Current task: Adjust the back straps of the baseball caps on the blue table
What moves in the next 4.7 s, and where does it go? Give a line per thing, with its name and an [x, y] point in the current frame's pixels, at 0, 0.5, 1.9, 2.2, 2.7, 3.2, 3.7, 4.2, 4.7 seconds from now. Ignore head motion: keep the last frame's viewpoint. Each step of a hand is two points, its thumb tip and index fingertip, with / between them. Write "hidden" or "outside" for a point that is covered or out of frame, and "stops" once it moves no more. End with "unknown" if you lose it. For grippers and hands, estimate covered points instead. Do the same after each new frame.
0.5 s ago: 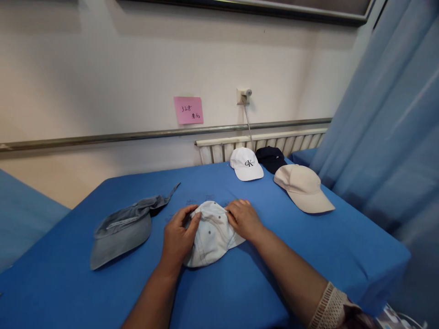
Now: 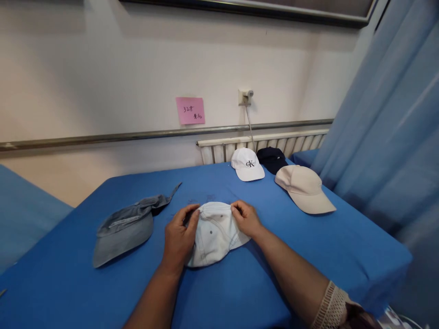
pale blue cap with pony logo: [216, 233] [222, 222] [226, 219] [226, 218] [224, 221] [221, 228] [221, 241] stops
left hand: [197, 212]/[197, 207] [209, 219]/[206, 221] [213, 221]/[213, 226] [214, 222]/[212, 227] [212, 222]/[212, 225] [203, 218]/[204, 218] [218, 231]/[223, 222] [203, 220]/[206, 218] [205, 225]/[204, 216]
right hand: [233, 207]/[230, 210] [242, 201]/[239, 200] [221, 218]/[219, 213] [221, 215]/[217, 210] [226, 215]/[224, 215] [231, 219]/[228, 217] [230, 221]/[230, 219] [232, 221]/[231, 220] [230, 222]/[227, 222]

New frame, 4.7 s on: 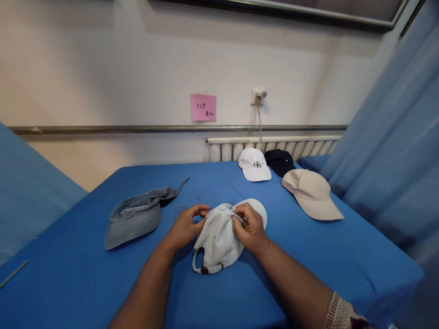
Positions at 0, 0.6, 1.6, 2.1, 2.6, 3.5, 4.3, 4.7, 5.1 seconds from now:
pale blue cap with pony logo: [225, 235] [223, 223] [241, 201] [227, 213] [220, 217] [213, 221] [218, 230] [219, 229] [220, 227]
left hand: [212, 218]/[211, 210] [195, 204]/[194, 202] [196, 204]/[200, 207] [196, 210]/[198, 203] [199, 213]/[201, 205] [190, 204]/[180, 200] [215, 215]/[209, 206] [210, 210]/[205, 204] [198, 204]/[194, 202]
right hand: [237, 218]/[233, 218] [246, 205]/[243, 205] [256, 194]/[249, 191] [250, 201]/[251, 202] [242, 212]/[245, 212] [230, 202]/[229, 204] [223, 203]/[224, 207] [229, 203]/[231, 206] [230, 204]/[228, 204]

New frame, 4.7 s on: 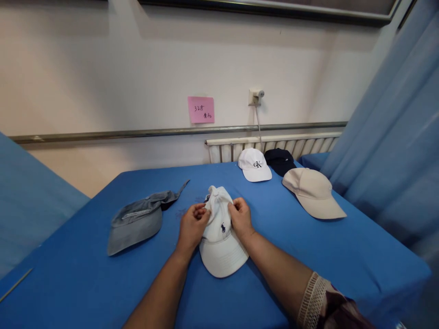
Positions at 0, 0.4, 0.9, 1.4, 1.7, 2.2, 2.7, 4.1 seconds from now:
pale blue cap with pony logo: [221, 231] [222, 229] [221, 234] [223, 235] [225, 232] stops
left hand: [211, 212]/[206, 207] [199, 207]/[195, 205] [202, 209]/[199, 207] [204, 208]/[199, 208] [202, 207]/[197, 207] [208, 210]/[204, 206] [216, 205]/[215, 201] [212, 209]/[210, 205]
right hand: [230, 204]/[232, 208] [231, 206]/[229, 205] [230, 222]/[226, 220] [233, 224]/[229, 223] [238, 208]/[237, 210] [234, 208]/[235, 205] [232, 209]/[232, 206] [231, 214]/[235, 218]

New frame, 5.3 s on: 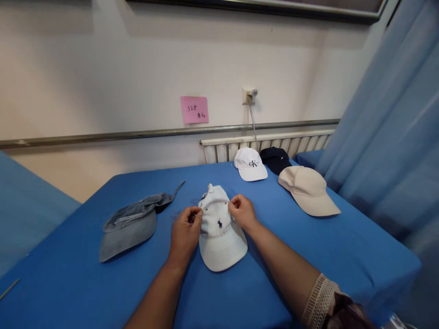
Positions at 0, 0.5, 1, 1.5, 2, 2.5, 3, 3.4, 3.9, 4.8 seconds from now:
pale blue cap with pony logo: [219, 228] [223, 233] [222, 237] [220, 233] [222, 232] [221, 231] [214, 225] [209, 221] [210, 222] [220, 221]
left hand: [202, 213]/[203, 212] [212, 217]/[212, 204] [214, 212]/[217, 209] [194, 204]/[197, 201] [207, 223]/[199, 215] [202, 224]/[195, 211] unknown
right hand: [229, 205]/[230, 207] [227, 210]/[232, 212] [226, 211]/[230, 213] [234, 206]/[232, 206] [233, 209]/[232, 208] [230, 212]/[230, 211] [232, 210]/[231, 208] [223, 212]/[223, 203] [226, 213]/[224, 213] [233, 202]/[232, 200]

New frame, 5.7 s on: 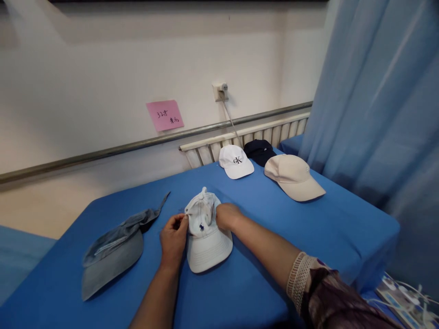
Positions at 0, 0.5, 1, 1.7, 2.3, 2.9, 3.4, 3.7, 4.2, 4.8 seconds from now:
pale blue cap with pony logo: [206, 230] [206, 232] [210, 233] [213, 233] [215, 218] [260, 180] [269, 193] [268, 193] [266, 193] [268, 198]
left hand: [188, 217]/[187, 218] [189, 216]/[188, 217] [191, 217]/[191, 217] [182, 220]/[184, 217] [186, 220]/[187, 219] [193, 221]/[194, 221] [195, 222]/[197, 222] [197, 222]/[198, 222] [200, 223]/[202, 222] [197, 229]/[199, 225]
right hand: [217, 221]/[215, 220] [207, 212]/[209, 207] [205, 201]/[214, 198] [231, 225]/[233, 240] [232, 233]/[233, 232] [282, 194]/[282, 192] [298, 206]/[295, 205] unknown

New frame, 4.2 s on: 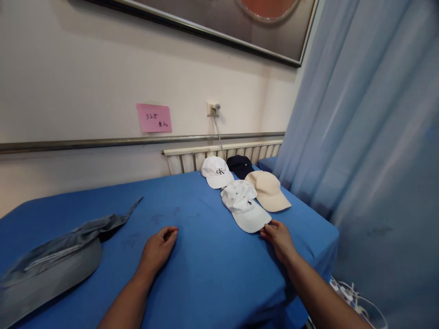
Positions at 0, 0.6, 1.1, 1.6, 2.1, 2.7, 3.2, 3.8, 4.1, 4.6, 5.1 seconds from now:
gray denim cap: [55, 267] [55, 267] [44, 278] [186, 227] [186, 226] [182, 227] [186, 226] [191, 220] [189, 225] stops
left hand: [178, 232]/[179, 232] [173, 239]/[175, 235] [100, 247]/[89, 250] [157, 235]/[165, 234] [183, 240]/[181, 228] [173, 226]/[171, 224] [197, 249]/[204, 238] [188, 245]/[191, 245] [155, 232]/[161, 227] [171, 233]/[171, 231] [198, 242]/[196, 238]
right hand: [262, 224]/[266, 220] [245, 231]/[248, 219] [198, 235]/[194, 231] [214, 214]/[211, 208] [210, 217]/[206, 210] [194, 224]/[195, 231] [203, 214]/[205, 218] [205, 213]/[208, 214] [207, 213]/[207, 217] [205, 215]/[206, 219] [198, 222]/[200, 220]

